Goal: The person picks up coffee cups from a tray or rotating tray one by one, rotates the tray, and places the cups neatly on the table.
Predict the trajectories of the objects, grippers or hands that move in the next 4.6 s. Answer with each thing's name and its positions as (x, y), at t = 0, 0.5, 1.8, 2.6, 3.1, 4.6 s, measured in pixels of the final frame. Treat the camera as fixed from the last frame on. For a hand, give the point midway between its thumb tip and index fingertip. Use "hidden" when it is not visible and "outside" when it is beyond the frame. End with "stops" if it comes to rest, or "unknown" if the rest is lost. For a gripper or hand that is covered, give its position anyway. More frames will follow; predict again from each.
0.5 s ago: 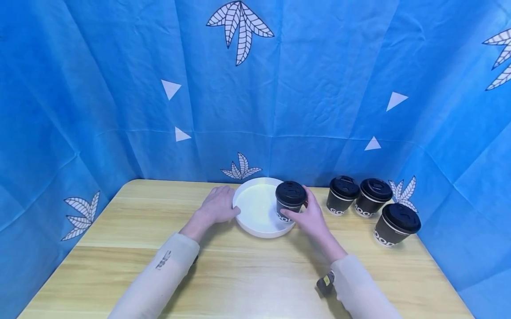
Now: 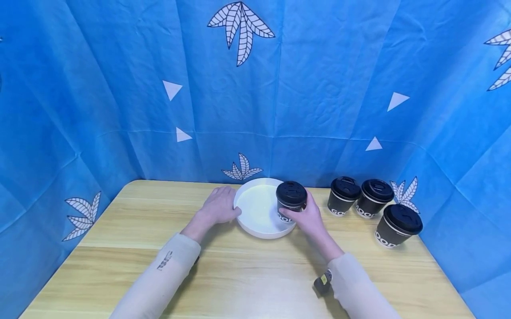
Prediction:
black lidded paper coffee cup: (291, 202) hidden (290, 198) (295, 198) (301, 201) (316, 207)

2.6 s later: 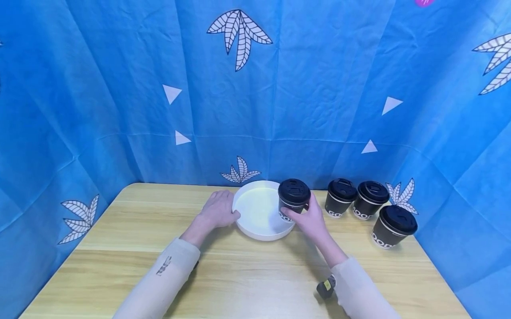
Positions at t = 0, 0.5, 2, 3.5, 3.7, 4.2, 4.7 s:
black lidded paper coffee cup: (293, 199) (298, 202) (314, 208) (336, 219) (340, 221) (346, 223) (351, 222)
right hand: (289, 199) (294, 201) (311, 206) (333, 218) (336, 219) (343, 222) (349, 221)

